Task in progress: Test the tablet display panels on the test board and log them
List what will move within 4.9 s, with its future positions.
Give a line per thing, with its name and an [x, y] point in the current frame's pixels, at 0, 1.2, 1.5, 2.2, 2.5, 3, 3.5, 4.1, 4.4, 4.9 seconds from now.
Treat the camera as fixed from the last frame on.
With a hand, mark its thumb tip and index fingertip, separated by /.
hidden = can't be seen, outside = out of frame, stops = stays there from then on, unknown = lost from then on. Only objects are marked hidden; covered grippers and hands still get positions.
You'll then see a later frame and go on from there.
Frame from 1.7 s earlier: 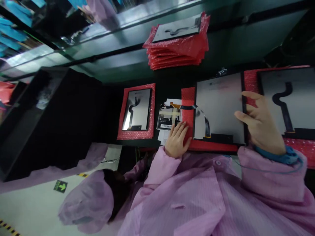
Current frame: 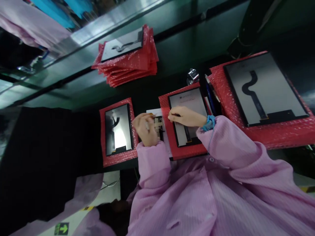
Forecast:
tablet display panel with black flex cable: [190, 115] [189, 113] [180, 115] [117, 126] stops
red bubble-wrap sleeve: [186, 123] [185, 115] [177, 119] [119, 132] stops
tablet display panel with black flex cable: [263, 90] [263, 90] [263, 90] [263, 90] [263, 90] [263, 90] [249, 109] [195, 117] [189, 117] [189, 118]
red bubble-wrap sleeve: [261, 98] [261, 98] [261, 98] [261, 98] [261, 98] [261, 98] [245, 117] [193, 125] [189, 123] [189, 123]
orange test-board ribbon cable: [150, 116] [155, 104] stops
left hand: [149, 119]/[151, 119] [181, 137]/[160, 125] [168, 138]/[161, 132] [112, 141]/[101, 149] [120, 136]/[114, 139] [210, 132]/[208, 127] [244, 122]/[232, 120] [184, 131]/[181, 129] [172, 124]/[181, 125] [183, 138]/[177, 125]

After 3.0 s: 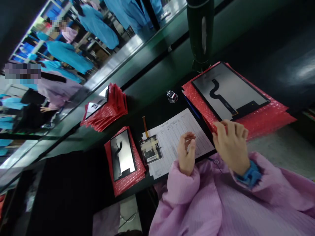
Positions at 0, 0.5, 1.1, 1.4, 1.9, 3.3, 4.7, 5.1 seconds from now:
tablet display panel with black flex cable: [227, 92] [222, 108] [183, 127] [179, 128] stops
red bubble-wrap sleeve: [229, 99] [222, 116] [183, 135] [181, 134] [180, 134] stops
orange test-board ribbon cable: [145, 126] [145, 126] [145, 126] [145, 126] [145, 126] [141, 131] hidden hidden
left hand: [193, 139]/[192, 134] [213, 122]/[209, 122] [173, 143]/[172, 142] [165, 139]/[174, 138] [177, 149]/[170, 139] [138, 125]/[141, 126] [158, 135]/[158, 139] [161, 134]/[161, 137]
right hand: [214, 132]/[211, 124] [207, 150]/[206, 149] [202, 136]/[200, 125] [195, 135]/[193, 125] [192, 137]/[194, 134] [165, 132]/[158, 116] [161, 135]/[164, 137] [162, 135]/[164, 137]

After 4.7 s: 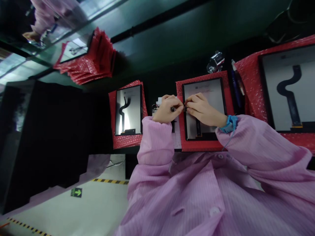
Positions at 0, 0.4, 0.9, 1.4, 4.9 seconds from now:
tablet display panel with black flex cable: [205, 109] [205, 109] [205, 109] [205, 109] [185, 101]
left hand: [182, 107]/[180, 111] [185, 107]/[183, 111] [184, 109]/[183, 111] [173, 127]/[170, 121] [162, 118]/[172, 106]
right hand: [186, 108]/[184, 112] [187, 109]/[185, 112] [186, 111]/[185, 113] [190, 99]/[187, 100] [201, 119]/[201, 106]

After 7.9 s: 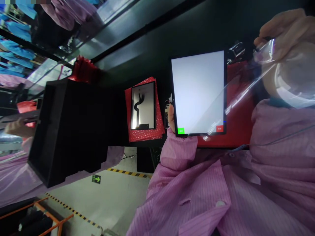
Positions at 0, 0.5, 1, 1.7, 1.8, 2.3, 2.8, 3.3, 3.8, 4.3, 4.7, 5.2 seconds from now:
tablet display panel with black flex cable: hidden [202, 95] [215, 98] [230, 108] [229, 108] [232, 107] [245, 100] [223, 103] stops
red bubble-wrap sleeve: [234, 111] [234, 111] [234, 111] [234, 111] [234, 111] [234, 111] [234, 111] [234, 111] [234, 111] [234, 111] [234, 111] [225, 107]
orange test-board ribbon cable: hidden hidden [181, 89] [181, 89] [181, 89] [181, 89] [181, 89] [181, 89] [181, 93] [181, 97] [181, 100] [179, 86]
right hand: [284, 16]/[275, 56] [264, 46]/[264, 57] [238, 58]/[229, 34] [244, 70]/[212, 70] [245, 71]/[213, 70] [248, 81]/[231, 57] [261, 93]/[270, 64] [224, 95]/[223, 84] [200, 104]/[199, 107] [196, 104]/[197, 106] [198, 98]/[200, 103] [234, 67]/[235, 64]

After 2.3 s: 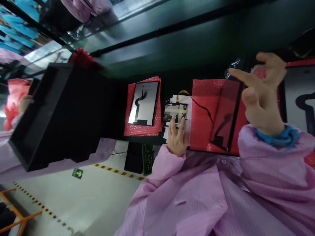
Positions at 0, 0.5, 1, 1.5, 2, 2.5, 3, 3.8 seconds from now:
tablet display panel with black flex cable: [227, 113] [239, 110] [219, 110] [220, 109] [220, 109] [220, 109] [220, 110] [227, 108]
red bubble-wrap sleeve: [215, 116] [215, 116] [215, 116] [215, 116] [215, 116] [215, 116] [218, 114] [225, 110]
orange test-board ribbon cable: [182, 92] [182, 92] [182, 92] [182, 96] [182, 100] [182, 103] [181, 89] [181, 89]
left hand: [187, 131]/[185, 119] [193, 135]/[195, 123] [189, 128]/[192, 121] [193, 104]/[192, 109] [193, 104]/[192, 109] [182, 96]/[182, 101] [216, 139]/[211, 117] [204, 120]/[192, 107]
right hand: [242, 92]/[231, 70] [252, 105]/[262, 82] [221, 103]/[222, 93] [198, 109]/[197, 111] [195, 107]/[196, 110] [198, 103]/[199, 107] [233, 80]/[234, 78] [273, 59]/[268, 68]

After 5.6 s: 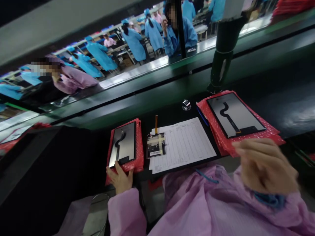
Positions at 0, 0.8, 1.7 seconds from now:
left hand: [131, 166]/[115, 163] [226, 145]/[219, 131] unknown

